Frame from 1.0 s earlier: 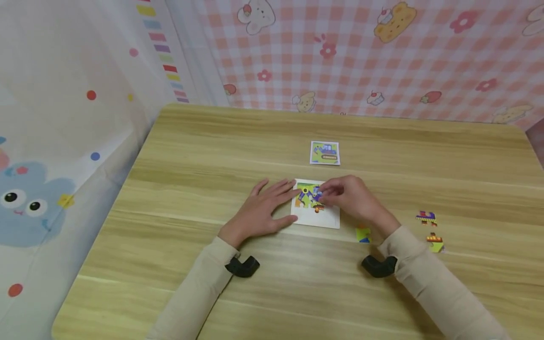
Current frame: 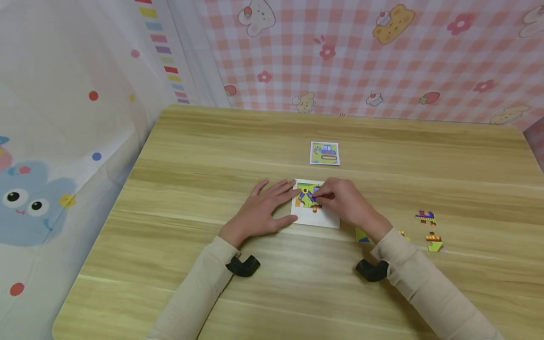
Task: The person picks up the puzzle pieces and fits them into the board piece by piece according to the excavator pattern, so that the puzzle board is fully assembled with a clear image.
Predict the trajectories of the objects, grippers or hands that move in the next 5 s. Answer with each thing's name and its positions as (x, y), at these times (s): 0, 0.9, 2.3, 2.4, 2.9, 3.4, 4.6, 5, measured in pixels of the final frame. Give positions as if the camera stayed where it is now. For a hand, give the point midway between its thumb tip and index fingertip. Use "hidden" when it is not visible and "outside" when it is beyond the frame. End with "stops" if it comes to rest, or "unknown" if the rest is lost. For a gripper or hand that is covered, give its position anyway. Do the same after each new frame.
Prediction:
purple and red striped puzzle piece: (426, 216) (426, 216) (426, 216) (425, 217) (428, 215) (429, 213) (330, 199) (325, 200)
right hand: (310, 198) (310, 203) (410, 210) (411, 213) (414, 213) (414, 211) (325, 198) (322, 199)

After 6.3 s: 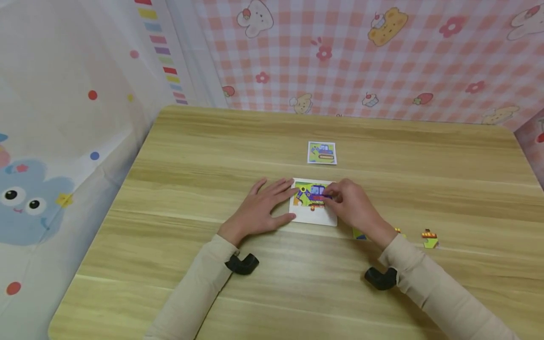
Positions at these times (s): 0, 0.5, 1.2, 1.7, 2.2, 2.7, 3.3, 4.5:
green puzzle piece with blue corner: (359, 234) (359, 234) (359, 234) (359, 234) (361, 232) (360, 232) (361, 231) (309, 208)
right hand: (320, 198) (319, 202) (319, 202) (331, 187) (352, 231) (353, 230) (352, 229) (310, 202)

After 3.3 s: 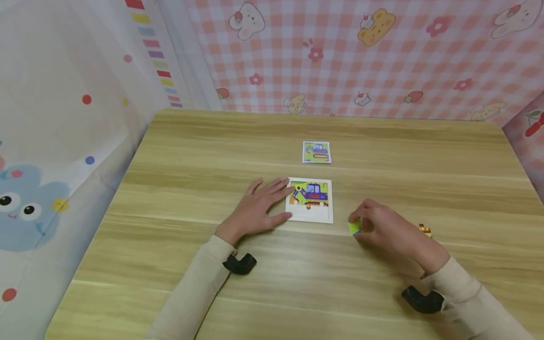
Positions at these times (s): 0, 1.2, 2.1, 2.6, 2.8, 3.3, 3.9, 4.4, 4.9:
green puzzle piece with blue corner: (355, 228) (305, 206) (296, 208) stops
right hand: (347, 227) (306, 200) (293, 202) (293, 204) (292, 206) (291, 207) (336, 195) (371, 229) (375, 229)

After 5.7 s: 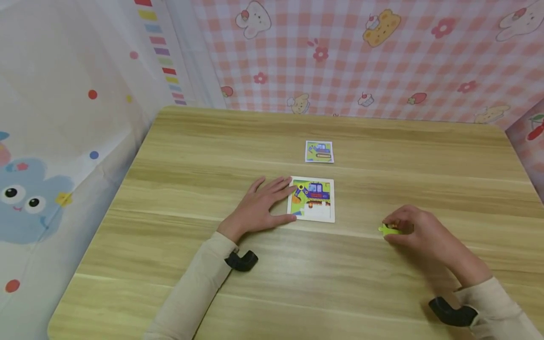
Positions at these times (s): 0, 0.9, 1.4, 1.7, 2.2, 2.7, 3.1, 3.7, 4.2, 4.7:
green puzzle piece with two side tabs: (389, 230) (355, 205) (312, 207) stops
right hand: (377, 228) (346, 205) (307, 203) (306, 203) (305, 206) (305, 206) (303, 210) (310, 214) (311, 216) (354, 211)

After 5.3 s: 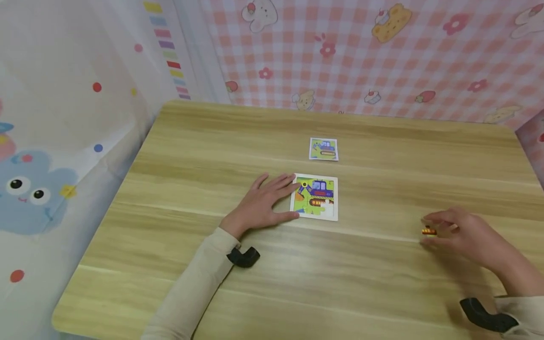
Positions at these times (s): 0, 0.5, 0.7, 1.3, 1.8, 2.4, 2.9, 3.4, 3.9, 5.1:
green puzzle piece with orange excavator track: (429, 233) (430, 235) (430, 233) (430, 232) (430, 231) (399, 191) (336, 201) (329, 204) (329, 205) (326, 208)
right hand: (412, 228) (417, 231) (417, 231) (419, 230) (423, 227) (396, 190) (336, 197) (330, 199) (329, 201) (325, 204)

